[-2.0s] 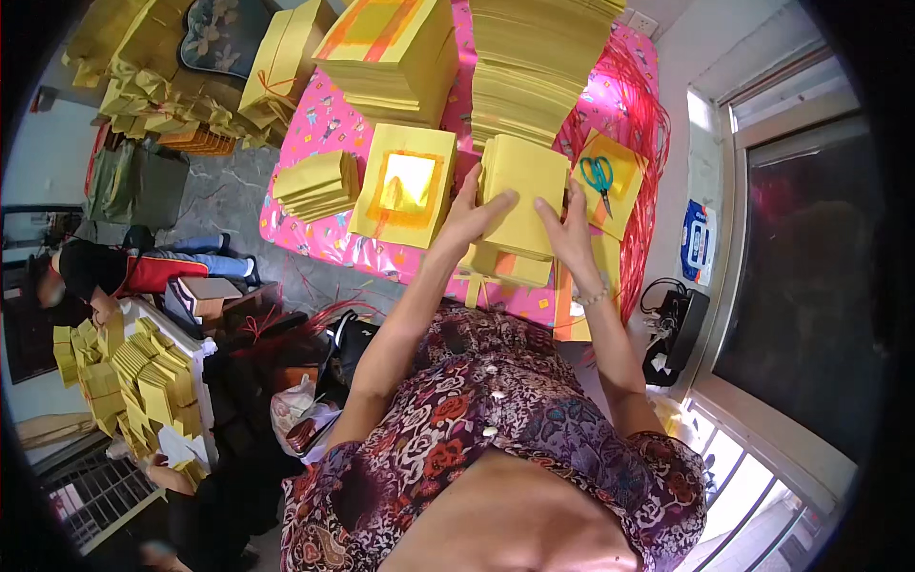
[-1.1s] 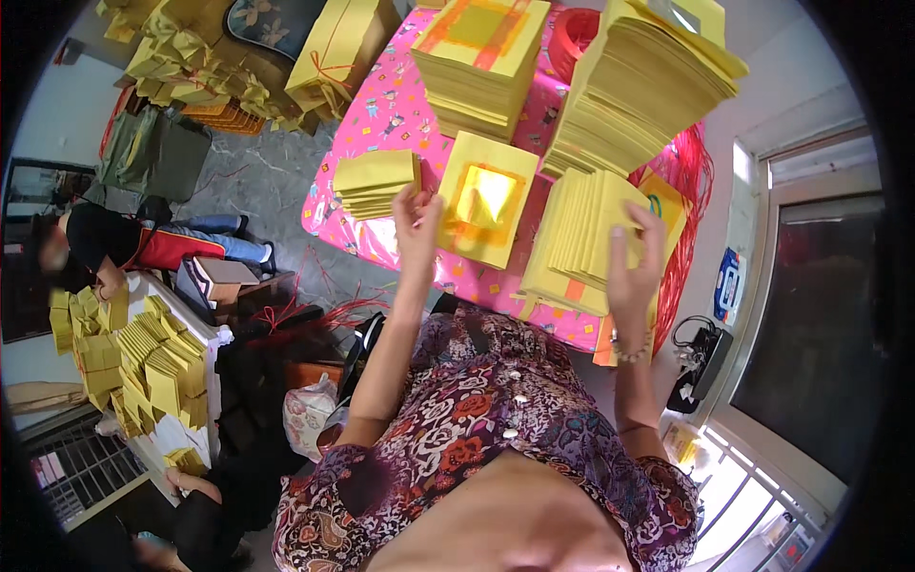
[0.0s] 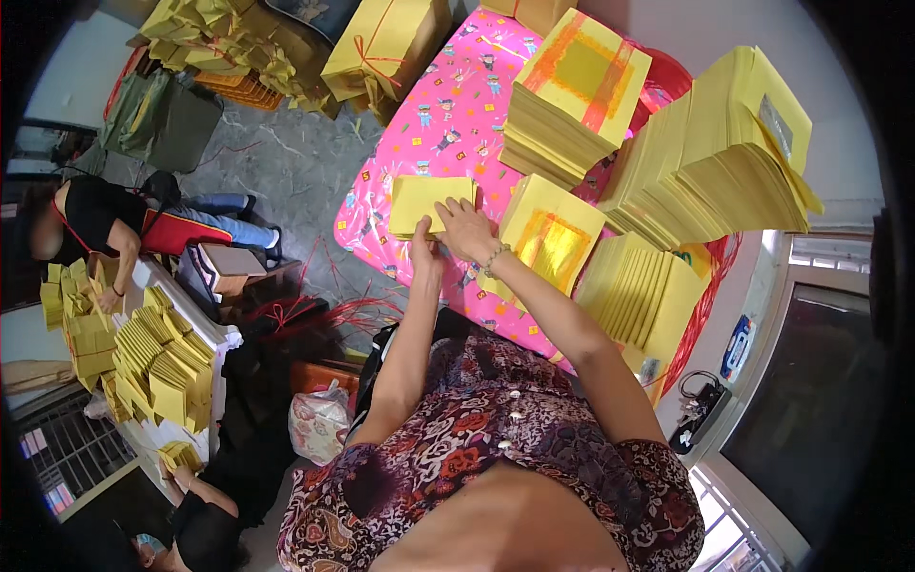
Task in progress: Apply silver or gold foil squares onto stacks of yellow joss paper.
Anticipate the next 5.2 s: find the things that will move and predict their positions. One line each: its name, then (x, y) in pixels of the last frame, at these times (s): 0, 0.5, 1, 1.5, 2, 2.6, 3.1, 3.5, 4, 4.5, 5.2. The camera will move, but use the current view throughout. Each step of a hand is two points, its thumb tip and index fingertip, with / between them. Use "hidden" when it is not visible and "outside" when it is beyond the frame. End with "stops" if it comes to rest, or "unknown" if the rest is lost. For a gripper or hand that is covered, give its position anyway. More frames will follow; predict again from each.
stack of folded yellow joss paper: (432, 206) (436, 192) (567, 252) (569, 248) (573, 256) (573, 256) (577, 256) (581, 253) (568, 247) stops
left hand: (422, 213)/(424, 222) (432, 209)/(405, 196) (520, 266)/(524, 207) (517, 261)/(520, 186) (540, 239)/(516, 182) (526, 198)/(524, 176) (531, 194)/(534, 175) (538, 179)/(557, 192) (493, 184)/(511, 184) (491, 195)/(507, 203) (482, 206)/(499, 219)
right hand: (438, 237)/(438, 205) (460, 218)/(476, 177) (537, 272)/(571, 226) (529, 261)/(571, 230) (521, 274)/(570, 231) (516, 270)/(568, 233) (519, 270)/(572, 231) (521, 268)/(572, 229) (518, 271)/(564, 235) stops

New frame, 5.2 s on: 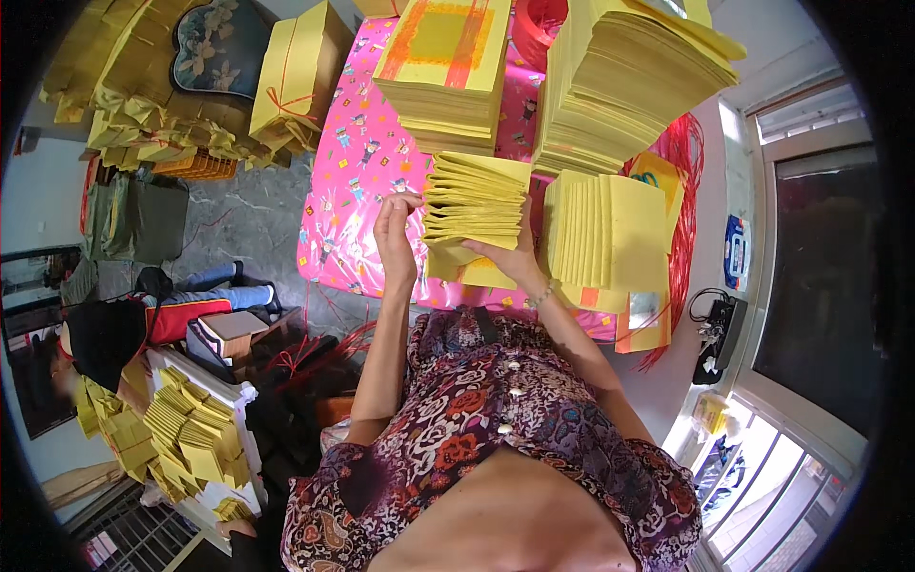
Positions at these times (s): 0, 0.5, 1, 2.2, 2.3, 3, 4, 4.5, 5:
left hand: (397, 200)/(419, 205) (463, 226)/(421, 179) (465, 245)/(426, 164) (473, 248)/(443, 173) (472, 247)/(439, 170) (468, 240)/(418, 180) (436, 194)/(443, 182) (436, 191)/(443, 180) (433, 173)/(441, 166)

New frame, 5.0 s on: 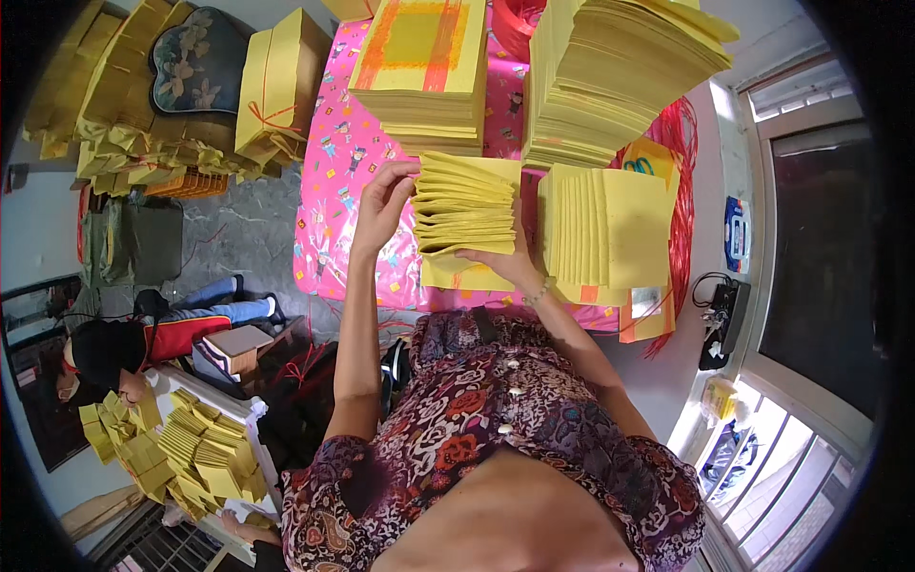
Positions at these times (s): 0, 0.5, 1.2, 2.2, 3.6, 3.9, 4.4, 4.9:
left hand: (411, 179)/(419, 171) (418, 175)/(423, 171) (417, 159)/(424, 147) (468, 175)/(458, 161) (478, 184)/(475, 167) (479, 176)/(477, 156) (491, 186)/(480, 175) (503, 180)/(481, 179)

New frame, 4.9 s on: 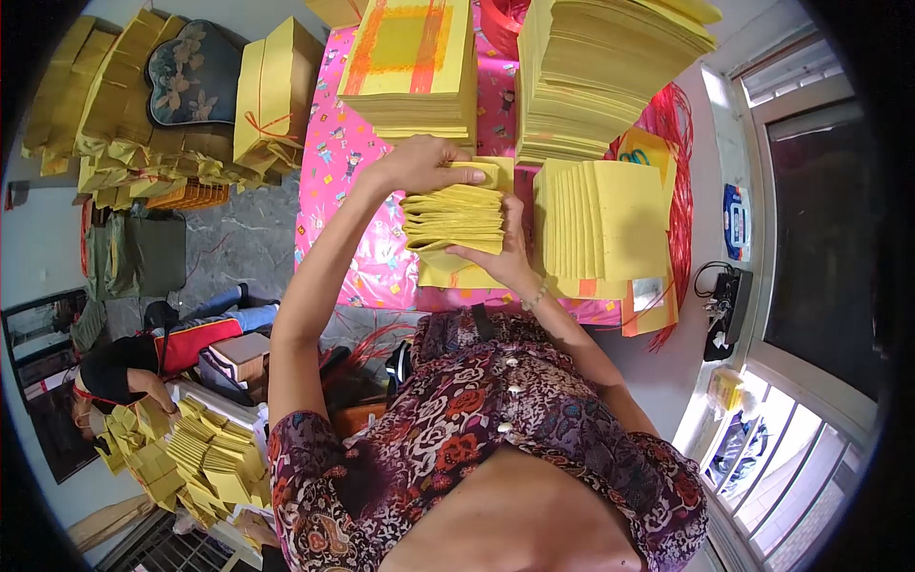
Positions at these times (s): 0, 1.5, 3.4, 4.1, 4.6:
stack of folded yellow joss paper: (453, 216) (457, 215) (567, 164) (586, 168) (609, 185)
left hand: (483, 180)/(464, 180) (482, 169)/(470, 176) (545, 144)/(505, 106) (576, 157)/(513, 128) (612, 194)/(563, 145)
right hand: (448, 251)/(490, 194) (451, 250)/(487, 189) (603, 147)/(579, 136) (621, 158)/(611, 139) (647, 181)/(641, 138)

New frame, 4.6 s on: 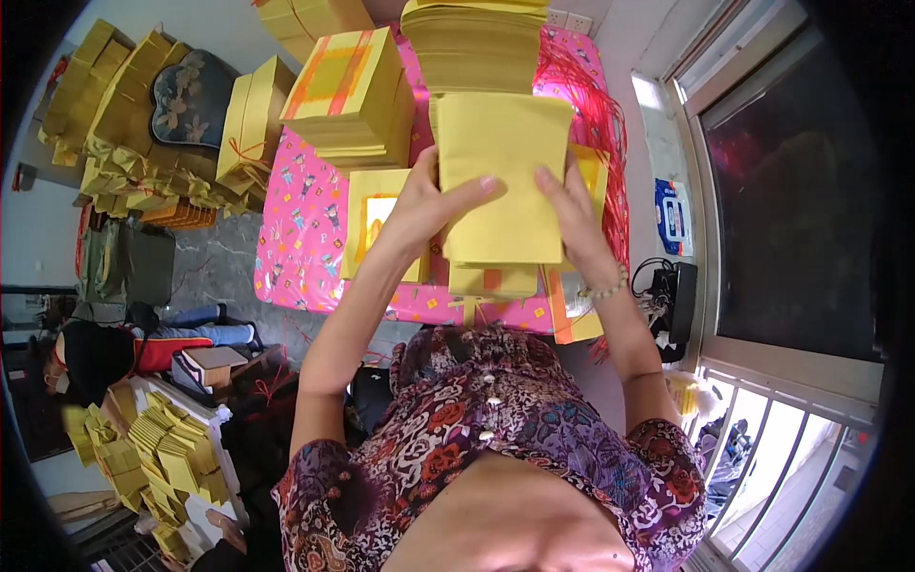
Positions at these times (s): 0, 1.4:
stack of folded yellow joss paper: (502, 179) (556, 246)
left hand: (493, 181)/(463, 150) (593, 177)/(577, 168)
right hand: (536, 169)/(540, 136) (593, 233)/(560, 191)

